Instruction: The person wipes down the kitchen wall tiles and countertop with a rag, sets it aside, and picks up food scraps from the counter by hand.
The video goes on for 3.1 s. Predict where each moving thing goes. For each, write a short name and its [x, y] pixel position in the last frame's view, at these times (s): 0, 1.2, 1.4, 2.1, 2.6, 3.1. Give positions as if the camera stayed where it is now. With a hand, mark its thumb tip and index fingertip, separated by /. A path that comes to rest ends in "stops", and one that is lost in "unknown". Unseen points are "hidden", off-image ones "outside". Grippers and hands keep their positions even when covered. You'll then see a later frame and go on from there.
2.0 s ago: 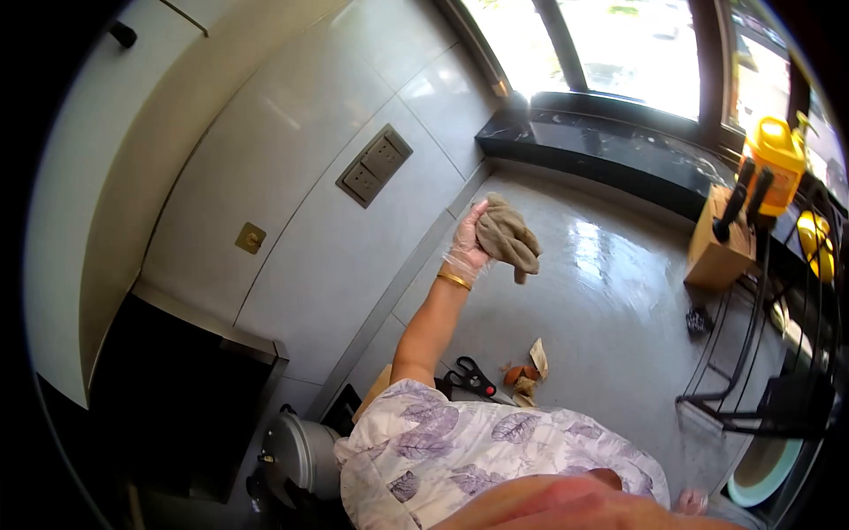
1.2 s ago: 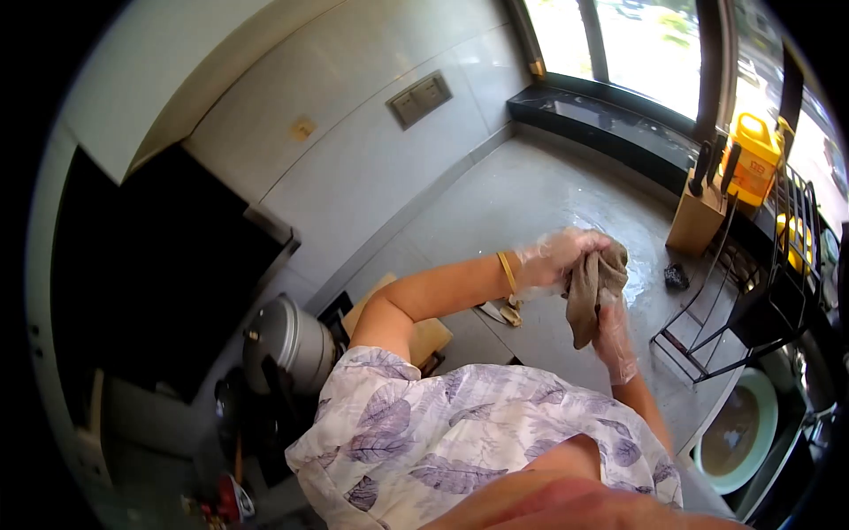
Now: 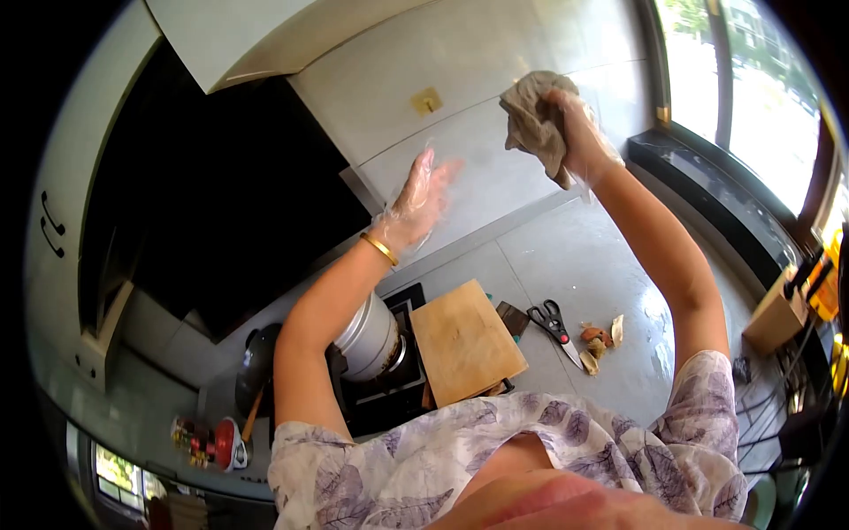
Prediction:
gray-brown rag: [536, 119] [356, 66] [324, 94] [338, 83] [409, 29] [362, 84]
left hand: [424, 151]/[450, 162] [329, 289]/[354, 303] [332, 280]/[357, 290] [307, 304]/[333, 312] [292, 330]/[320, 339] [301, 325]/[328, 333]
right hand: [543, 93]/[532, 97] [352, 70]/[362, 56] [319, 100]/[309, 82] [332, 77]/[331, 67] [401, 41]/[411, 29] [366, 84]/[358, 72]

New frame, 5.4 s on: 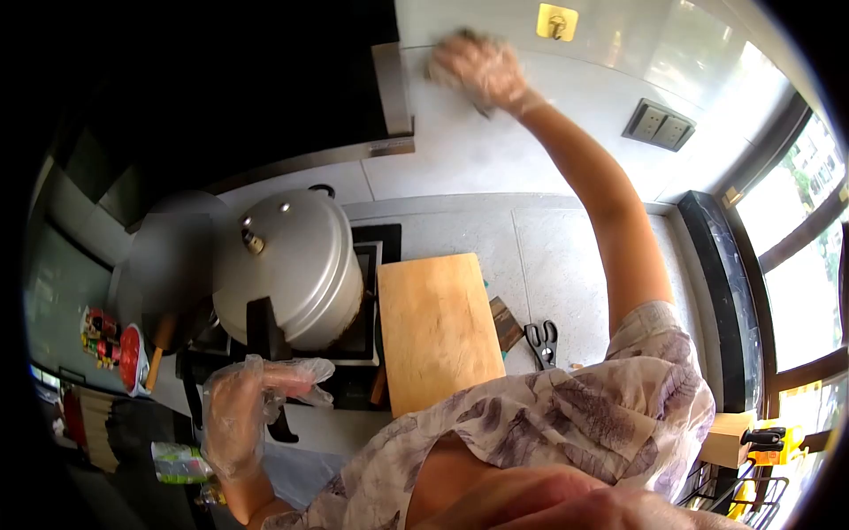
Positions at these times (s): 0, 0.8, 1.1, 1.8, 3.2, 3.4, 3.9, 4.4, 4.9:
gray-brown rag: [459, 61] [593, 81] [587, 13] outside outside [676, 17] [579, 89] [519, 61] [513, 59]
left hand: [248, 360]/[297, 379] [283, 333]/[322, 358] [284, 333]/[320, 356] [290, 329]/[321, 340] [300, 339]/[307, 314] [296, 353]/[321, 345] [302, 368]/[305, 358] [292, 367]/[290, 350] [300, 377]/[304, 363]
right hand: [448, 74]/[435, 53] [593, 74]/[620, 63] outside outside outside [671, 9]/[684, 1] [572, 86]/[586, 66] [513, 60]/[541, 41] [515, 45]/[544, 43]

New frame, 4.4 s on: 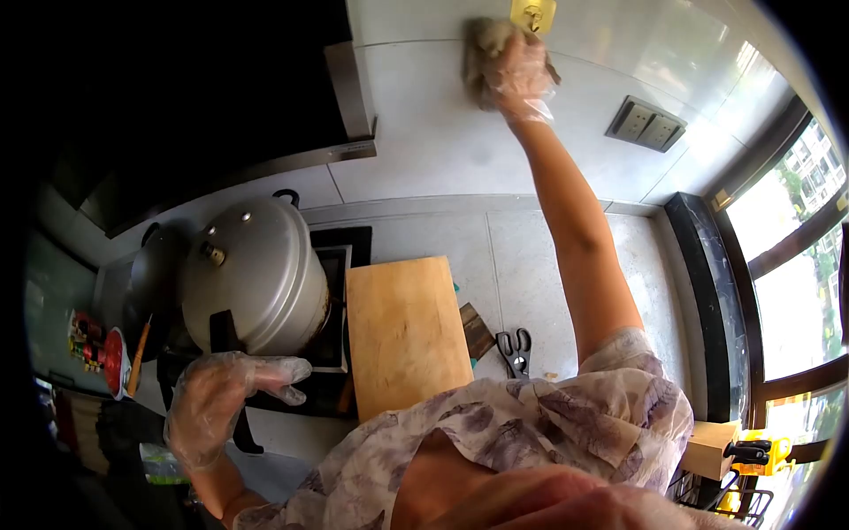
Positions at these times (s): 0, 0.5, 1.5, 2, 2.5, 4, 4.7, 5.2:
gray-brown rag: [490, 56] [482, 54] [540, 8] hidden hidden [612, 145] [597, 153] [586, 143]
left hand: [244, 387]/[241, 371] [247, 400]/[249, 387] [226, 394]/[237, 395] unknown
right hand: [483, 55]/[515, 33] [484, 38]/[518, 35] [559, 17]/outside unknown

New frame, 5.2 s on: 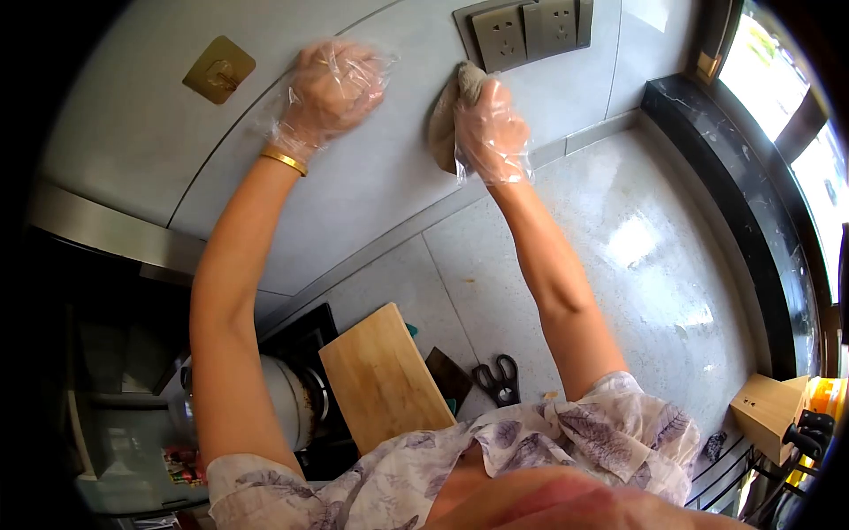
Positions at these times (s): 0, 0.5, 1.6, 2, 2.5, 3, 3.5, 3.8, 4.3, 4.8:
gray-brown rag: [452, 113] [455, 109] [545, 229] [549, 230] outside outside outside outside [625, 21] [547, 83]
left hand: [370, 80]/[377, 61] [373, 81]/[377, 61] [450, 48]/[443, 67] [473, 97]/[448, 104] [355, 66]/[337, 86] [350, 69]/[335, 87] [349, 74]/[333, 94] [351, 69]/[338, 89] [348, 68]/[329, 94] [344, 67]/[336, 83]
right hand: [459, 94]/[482, 85] [454, 75]/[475, 67] [554, 201]/[565, 199] [558, 202]/[568, 198] outside outside outside outside outside [542, 79]/[568, 63]

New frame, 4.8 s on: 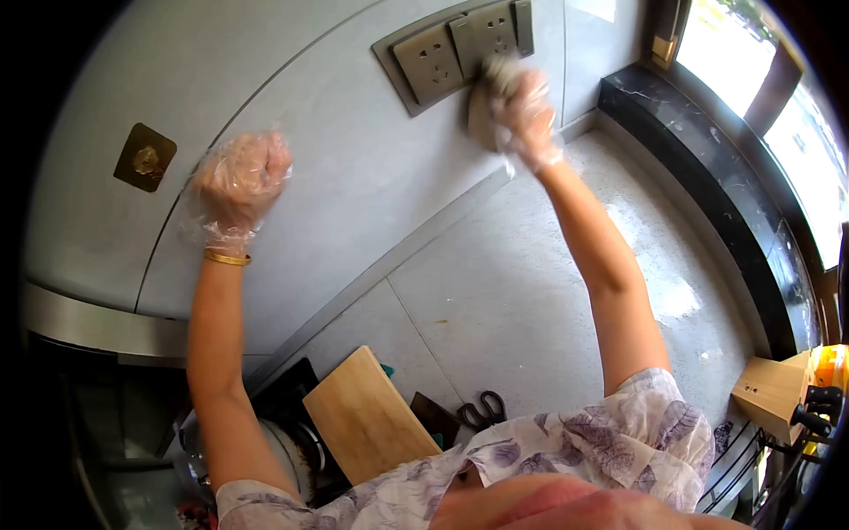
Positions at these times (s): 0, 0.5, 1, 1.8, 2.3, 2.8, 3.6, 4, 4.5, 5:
gray-brown rag: [492, 101] [429, 79] [480, 251] outside outside outside outside hidden outside hidden
left hand: [264, 131]/[259, 151] [266, 136]/[258, 163] [412, 204]/[390, 160] outside outside [431, 5]/outside unknown
right hand: [487, 97]/[513, 74] [437, 96]/[456, 52] [492, 212]/[483, 208] [647, 241]/[656, 220] [648, 242]/[658, 220] [650, 243]/[658, 220] [649, 244]/[657, 221] [645, 246]/[656, 222] [646, 245]/[657, 221] [641, 249]/[654, 222]

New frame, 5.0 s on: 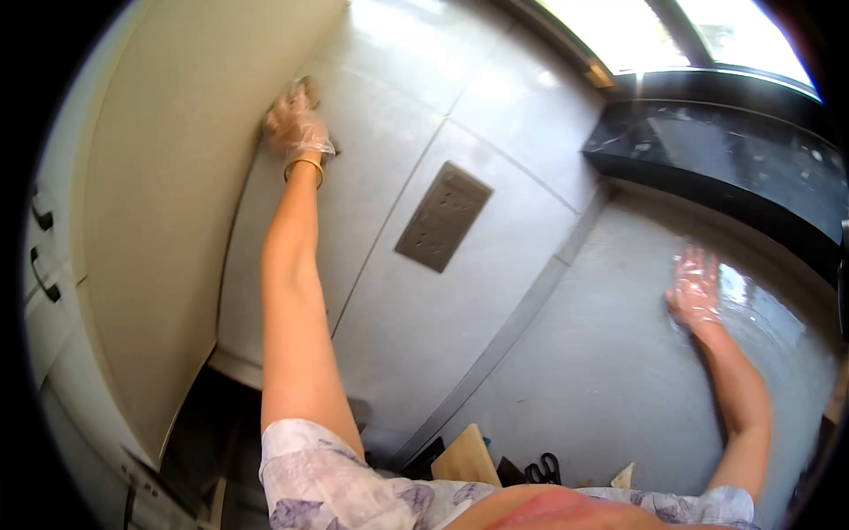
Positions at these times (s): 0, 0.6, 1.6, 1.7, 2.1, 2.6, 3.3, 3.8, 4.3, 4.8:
gray-brown rag: [304, 103] [340, 66] [562, 216] [561, 240] [420, 95] [506, 138] [466, 133] [446, 158] [426, 158] [430, 161]
left hand: [309, 98]/[303, 91] [353, 62]/[334, 57] [557, 211]/[561, 204] [555, 227]/[563, 222] [418, 88]/[411, 73] [494, 144]/[494, 140] [467, 137]/[469, 121] [440, 159]/[445, 145] [427, 147]/[406, 116] [432, 151]/[403, 118]

